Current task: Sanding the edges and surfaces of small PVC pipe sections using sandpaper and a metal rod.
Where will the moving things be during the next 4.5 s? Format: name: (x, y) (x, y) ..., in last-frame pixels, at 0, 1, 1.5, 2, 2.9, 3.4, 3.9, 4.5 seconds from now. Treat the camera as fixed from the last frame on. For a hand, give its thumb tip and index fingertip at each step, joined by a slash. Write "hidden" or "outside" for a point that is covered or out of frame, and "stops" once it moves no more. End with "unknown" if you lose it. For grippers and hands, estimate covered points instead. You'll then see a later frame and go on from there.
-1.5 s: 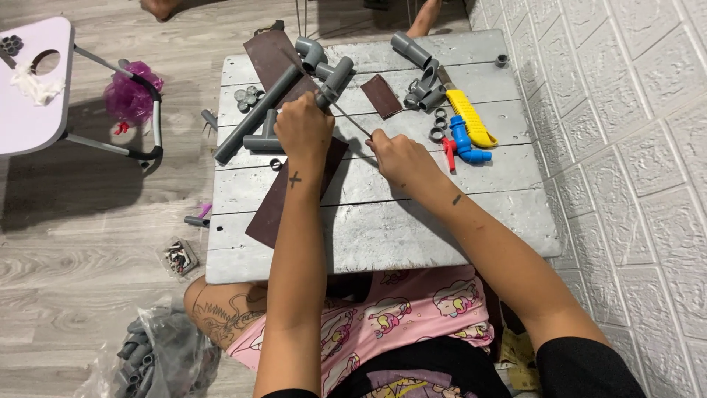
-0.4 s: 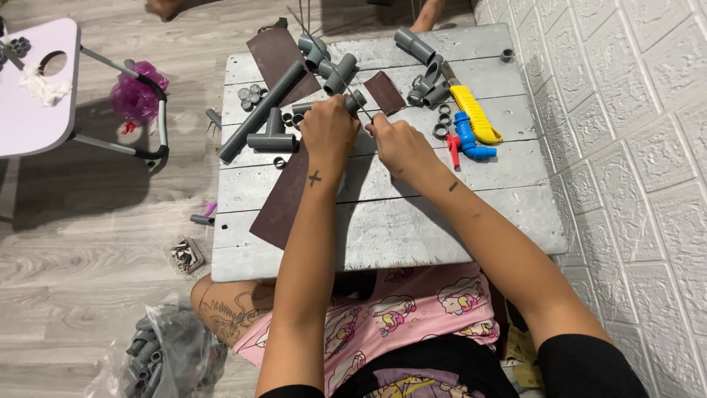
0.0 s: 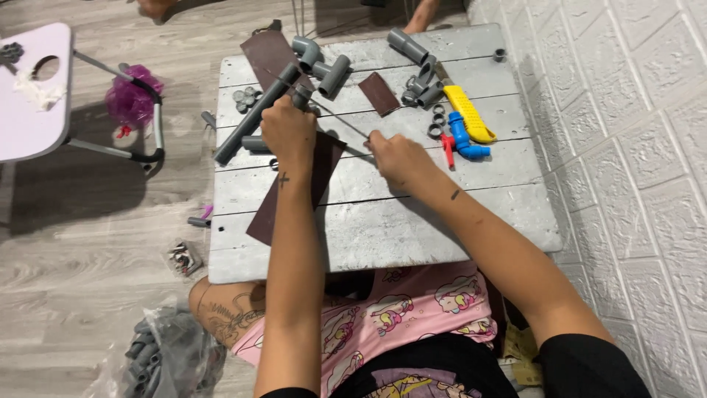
short grey PVC pipe section: (300, 99) (287, 95) (298, 92) (346, 104) (368, 108) (371, 109) (368, 115) (376, 124)
thin metal rod (saw blade): (331, 114) (319, 112) (337, 112) (372, 82) (384, 72) (372, 81) (368, 89) (388, 114)
left hand: (298, 110)/(297, 114) (289, 98)/(285, 109) (299, 104)/(291, 98) (354, 110)/(339, 96) (378, 116)/(362, 103) (376, 115)/(362, 106) (361, 129)/(359, 113) (365, 129)/(360, 127)
right hand: (373, 146)/(376, 151) (366, 143)/(379, 143) (376, 142)/(388, 141) (393, 125)/(393, 119) (403, 117)/(406, 113) (395, 129)/(400, 125) (390, 131)/(397, 131) (400, 156)/(403, 156)

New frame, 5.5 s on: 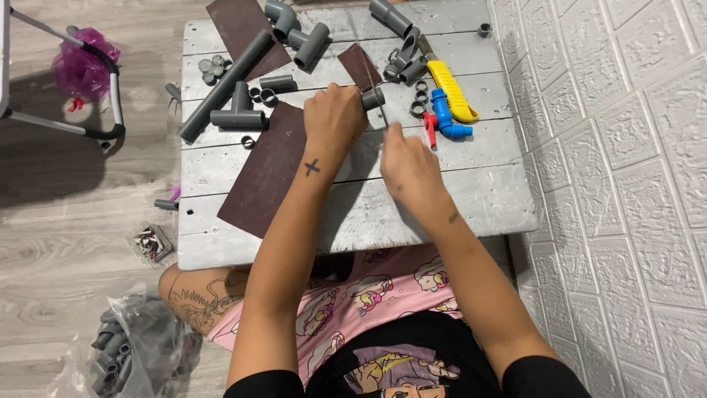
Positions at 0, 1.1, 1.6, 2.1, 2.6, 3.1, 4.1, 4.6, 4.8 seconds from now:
short grey PVC pipe section: (368, 99) (365, 101) (369, 111) (374, 168) (366, 171) (359, 162) (271, 69) (287, 73) (289, 75)
thin metal rod (saw blade): (371, 80) (379, 108) (401, 171) (403, 212) (394, 200) (380, 179) (317, 93) (319, 86) (318, 84)
left hand: (350, 108)/(348, 107) (349, 112)/(342, 107) (356, 124)/(352, 116) (369, 181)/(368, 155) (361, 182)/(363, 160) (366, 170)/(352, 154) (272, 81)/(268, 83) (283, 88)/(276, 86) (288, 87)/(285, 85)
right hand: (388, 138)/(393, 144) (392, 149)/(398, 156) (407, 235)/(411, 225) (418, 270)/(430, 278) (424, 266)/(429, 269) (411, 239)/(419, 248) (375, 132)/(371, 133) (375, 127)/(370, 129) (374, 127)/(369, 127)

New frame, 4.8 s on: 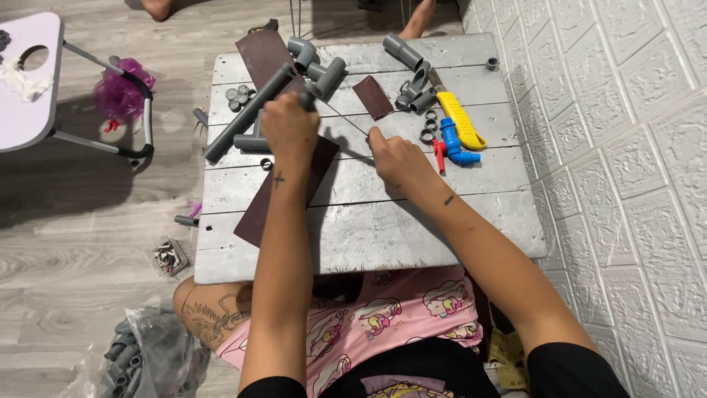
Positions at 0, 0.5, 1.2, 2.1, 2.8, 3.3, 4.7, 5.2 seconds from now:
short grey PVC pipe section: (306, 101) (293, 94) (319, 97) (303, 99) (321, 101) (303, 96) (279, 96) (302, 98)
thin metal rod (saw blade): (333, 109) (322, 105) (338, 105) (333, 111) (337, 108) (335, 112) (320, 120) (328, 114)
left hand: (304, 112)/(301, 110) (296, 107)/(290, 108) (316, 110)/(313, 114) (307, 111)/(303, 112) (311, 113)/(307, 110) (301, 108)/(299, 110) (273, 106)/(272, 110) (294, 109)/(291, 113)

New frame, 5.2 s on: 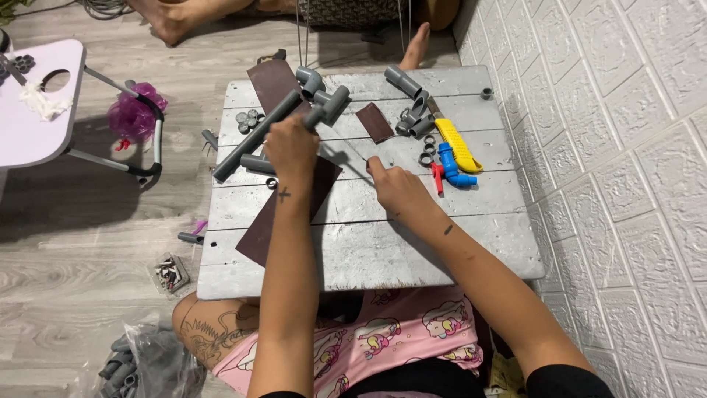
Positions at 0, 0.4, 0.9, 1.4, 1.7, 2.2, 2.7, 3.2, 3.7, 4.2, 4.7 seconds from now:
short grey PVC pipe section: (312, 118) (306, 117) (318, 123) (319, 118) (360, 134) (279, 120) (326, 125) (342, 129) (306, 114) (295, 116) (344, 128)
thin metal rod (saw blade): (336, 134) (332, 132) (339, 132) (339, 128) (344, 92) (326, 142) (336, 125) (339, 110) (333, 127) (330, 131) (350, 117)
left hand: (304, 128)/(300, 132) (296, 130)/(292, 132) (309, 130)/(309, 133) (306, 127)/(309, 128) (348, 136)/(344, 143) (276, 134)/(274, 132) (315, 138)/(314, 137) (327, 142)/(324, 138) (299, 131)/(298, 128) (292, 132)/(291, 131) (334, 140)/(331, 139)
right hand: (381, 173)/(376, 173) (382, 178)/(375, 175) (385, 174)/(378, 171) (384, 170)/(379, 166) (384, 157)/(381, 148) (381, 183)/(375, 180) (375, 166)/(376, 167) (374, 161)/(377, 163) (378, 164)/(378, 166) (373, 166)/(377, 169) (377, 161)/(381, 166)

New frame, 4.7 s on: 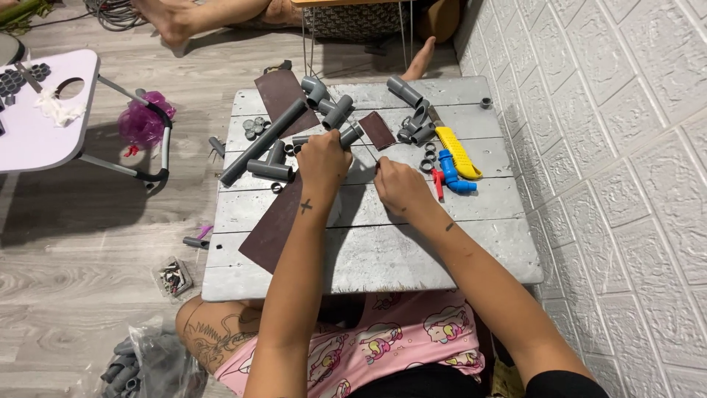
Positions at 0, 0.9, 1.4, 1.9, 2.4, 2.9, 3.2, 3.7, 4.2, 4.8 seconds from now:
short grey PVC pipe section: (348, 137) (335, 133) (327, 129) (333, 132) (323, 131) (330, 131) (322, 128) (352, 137) (333, 131) (342, 135)
thin metal rod (saw blade): (353, 126) (346, 136) (343, 136) (346, 135) (345, 139) (344, 134) (343, 137) (349, 119) (348, 136) (351, 132)
left hand: (338, 149)/(335, 147) (324, 149)/(323, 147) (321, 146)/(318, 142) (327, 147)/(327, 145) (321, 147)/(321, 143) (330, 149)/(326, 144) (322, 144)/(318, 142) (342, 153)/(337, 148) (330, 147)/(324, 143) (329, 146)/(326, 143)

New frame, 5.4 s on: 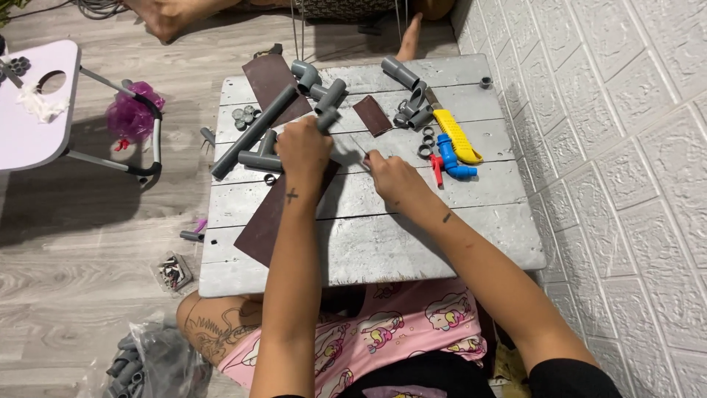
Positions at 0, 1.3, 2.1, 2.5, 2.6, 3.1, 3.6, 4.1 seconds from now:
short grey PVC pipe section: (325, 121) (344, 113) (349, 117) (348, 112) (348, 112) (343, 111) (342, 118) (314, 126)
thin metal rod (saw blade): (340, 126) (351, 103) (351, 68) (362, 62) (363, 62) (347, 75) (342, 99) (343, 136)
left hand: (313, 136)/(312, 134) (352, 119)/(340, 111) (355, 120)/(345, 114) (351, 116)/(345, 108) (351, 116)/(343, 106) (355, 117)/(338, 111) (351, 125)/(337, 122) (322, 135)/(310, 137)
right hand: (371, 161)/(375, 166) (385, 149)/(388, 151) (388, 137)/(385, 136) (393, 135)/(387, 137) (393, 134)/(387, 137) (386, 140)/(387, 144) (382, 149)/(388, 150) (386, 171)/(388, 170)

